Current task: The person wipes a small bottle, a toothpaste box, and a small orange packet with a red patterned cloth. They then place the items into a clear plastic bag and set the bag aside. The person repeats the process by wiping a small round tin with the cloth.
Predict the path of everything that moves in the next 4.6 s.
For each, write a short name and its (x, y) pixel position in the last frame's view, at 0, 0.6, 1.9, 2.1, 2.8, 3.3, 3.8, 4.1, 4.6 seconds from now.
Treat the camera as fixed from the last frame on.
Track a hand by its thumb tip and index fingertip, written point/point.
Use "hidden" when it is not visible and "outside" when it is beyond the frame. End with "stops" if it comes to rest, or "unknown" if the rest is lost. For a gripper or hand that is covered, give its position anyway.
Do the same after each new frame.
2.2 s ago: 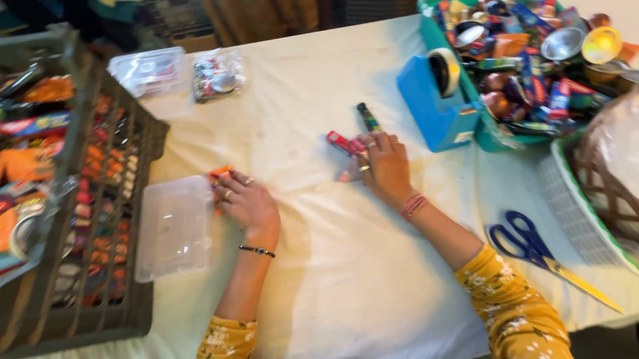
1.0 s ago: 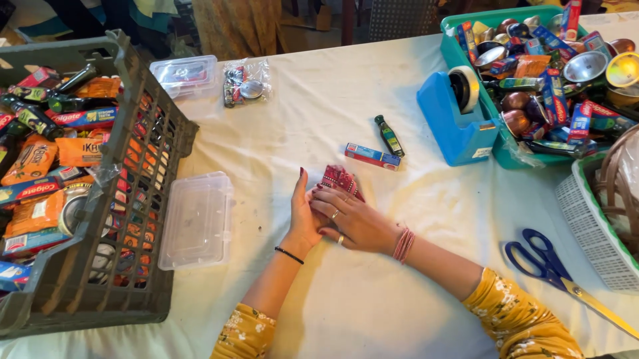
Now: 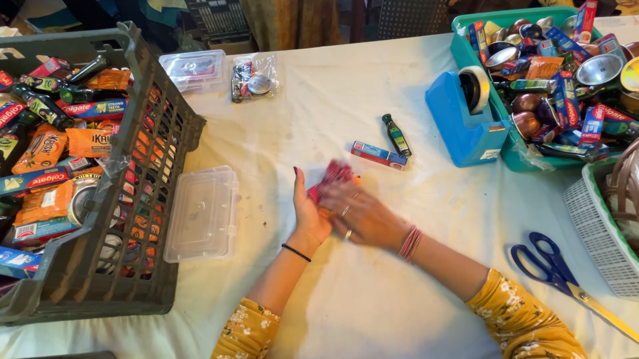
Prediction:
red patterned cloth: (333, 177) (340, 166) (333, 169) (330, 170) (330, 178) (346, 164) (335, 181) (341, 164) (350, 171)
small orange packet: (354, 182) (335, 194) (321, 198) (327, 191) (345, 170) (334, 193) (348, 172) (332, 193) (344, 190)
left hand: (292, 172)/(338, 171) (311, 173)/(340, 170) (295, 171)/(341, 167) (299, 173)/(341, 172) (302, 172)/(342, 174) (306, 171)/(344, 173) (306, 172)/(341, 172) (310, 171)/(344, 171) (351, 192)/(345, 178)
right hand: (335, 221)/(323, 200) (340, 203)/(341, 179) (330, 218)/(327, 181) (332, 220)/(326, 185) (328, 220)/(324, 193) (348, 191)/(344, 177) (339, 218)/(325, 195) (355, 197)/(343, 173) (361, 174)/(357, 166)

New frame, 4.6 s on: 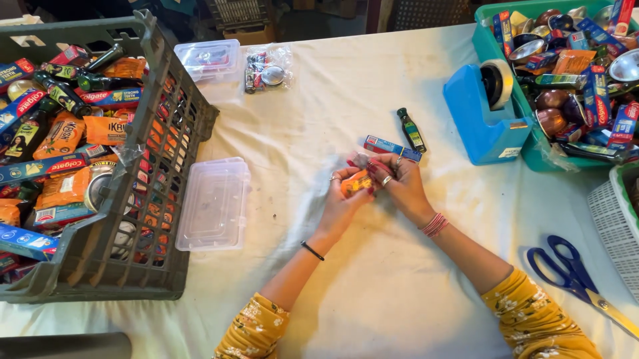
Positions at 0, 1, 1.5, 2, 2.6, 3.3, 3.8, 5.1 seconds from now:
red patterned cloth: (363, 165) (358, 146) (343, 153) (352, 160) (375, 159) (375, 161) (344, 181) (363, 167)
small orange packet: (356, 183) (358, 179) (345, 190) (360, 204) (369, 190) (350, 178) (366, 162) (344, 189)
left hand: (364, 186)/(358, 172) (352, 176)/(344, 158) (321, 166)/(349, 160) (351, 175)/(365, 169) (368, 182)/(375, 186) (357, 178)/(344, 174) (329, 165)/(354, 164) (324, 166)/(358, 161)
right hand: (375, 168)/(370, 160) (379, 180)/(372, 160) (350, 196)/(345, 170) (366, 179)/(358, 155) (381, 162)/(376, 161) (378, 165)/(374, 167) (365, 203)/(345, 180) (372, 200)/(363, 174)

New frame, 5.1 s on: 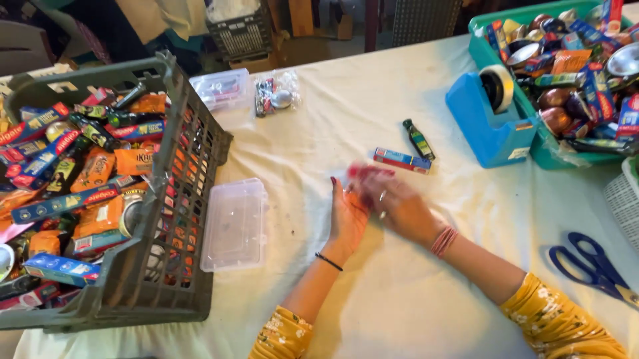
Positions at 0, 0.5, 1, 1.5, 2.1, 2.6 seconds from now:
red patterned cloth: (367, 175) (362, 177) (379, 176) (411, 232) stops
small orange packet: (352, 197) (385, 174) (346, 168) (335, 180) (342, 176) hidden
small blue and red toothpaste box: (402, 161) (402, 161) (402, 161) (385, 158) (375, 159) (366, 171)
small dark green bottle: (418, 140) (418, 140) (418, 140) (400, 131) (354, 166) (366, 159)
left hand: (332, 177)/(363, 169) (348, 178)/(374, 176) (350, 173)/(344, 162) (335, 177)/(316, 165) (352, 185)/(338, 163) (364, 193)/(344, 166)
right hand: (379, 205)/(368, 181) (381, 209)/(361, 187) (398, 191)/(389, 179) (398, 167)/(399, 132) (368, 173)/(372, 150) (368, 181)/(369, 147)

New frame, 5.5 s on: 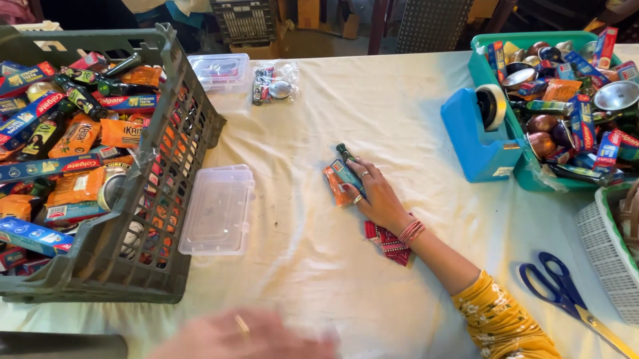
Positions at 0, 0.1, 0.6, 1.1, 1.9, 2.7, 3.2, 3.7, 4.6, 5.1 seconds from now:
small blue and red toothpaste box: (347, 177) (346, 176) (347, 175) (348, 176) (360, 177) (359, 183) stops
small dark green bottle: (348, 158) (348, 157) (348, 154) (351, 154) (358, 159) (361, 153) stops
left hand: (272, 355)/(307, 320) (239, 282)/(247, 249) (170, 125)/(135, 126) (221, 122)/(183, 115) (358, 186)/(342, 145) (365, 191)/(361, 167) (363, 189)/(358, 165) (362, 188)/(355, 163) (333, 161)/(324, 152) (312, 157)/(306, 145)
right hand: (347, 187)/(349, 161) (347, 187)/(350, 162) (345, 191)/(350, 158) (342, 194)/(351, 159) (361, 189)/(362, 153) unknown

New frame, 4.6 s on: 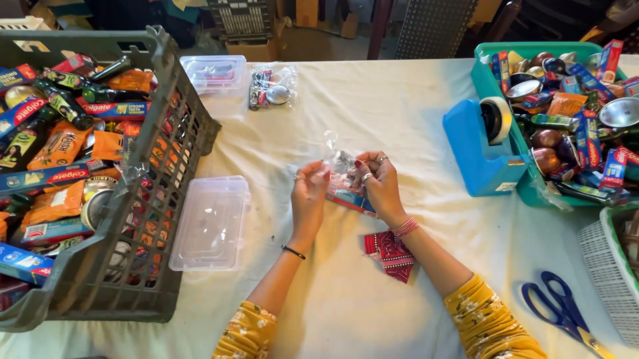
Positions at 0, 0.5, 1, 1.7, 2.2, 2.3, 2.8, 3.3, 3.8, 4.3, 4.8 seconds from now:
clear plastic bag: (337, 166) (330, 173) (346, 183) (337, 176) (355, 174) (356, 170) (350, 158) (340, 192) (338, 190) (349, 199) (354, 176)
left hand: (329, 175)/(320, 165) (307, 170)/(300, 157) (302, 169)/(334, 171) (313, 176)/(299, 170) (323, 180)/(321, 171) (324, 178)/(321, 174) (319, 173)/(312, 168) (322, 175)/(328, 168) (321, 172)/(324, 168) (332, 177)/(337, 174) (346, 204)/(350, 179)
right hand: (360, 163)/(361, 159) (353, 171)/(356, 159) (385, 162)/(377, 162) (350, 198)/(373, 153) (385, 164)/(394, 150) (393, 161)/(397, 149) (371, 174)/(372, 166) (367, 179)/(368, 180) (361, 180)/(361, 188) (388, 159)/(380, 166) (390, 157)/(394, 162)

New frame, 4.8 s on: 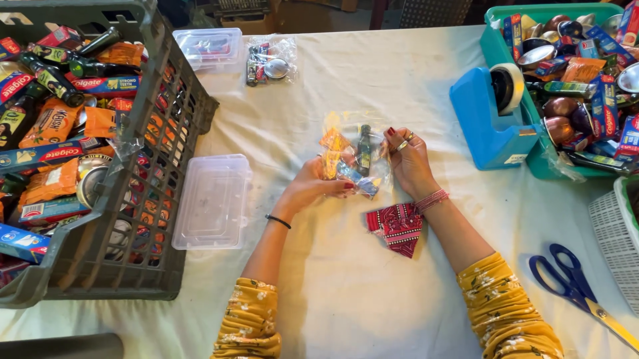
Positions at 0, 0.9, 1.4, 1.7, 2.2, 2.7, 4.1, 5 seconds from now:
small dark green bottle: (364, 149) (364, 149) (364, 149) (369, 145) (398, 130) (396, 132) (371, 131) (339, 154)
clear plastic bag: (353, 154) (350, 174) (348, 172) (324, 162) (334, 170) (330, 179) (333, 194) (339, 205)
left hand: (346, 182)/(349, 156) (339, 166)/(348, 161) (324, 153)/(343, 160) (299, 143)/(314, 141) (322, 153)/(329, 153) (327, 158)/(333, 159) (337, 171)/(341, 160) (343, 178)/(352, 176)
right hand: (390, 132)/(394, 138) (370, 151)/(373, 155) (390, 129)/(376, 144) (369, 145)/(374, 134) (404, 128)/(395, 122) (400, 126)/(395, 123) (370, 133)/(387, 101) (352, 145)/(362, 126)

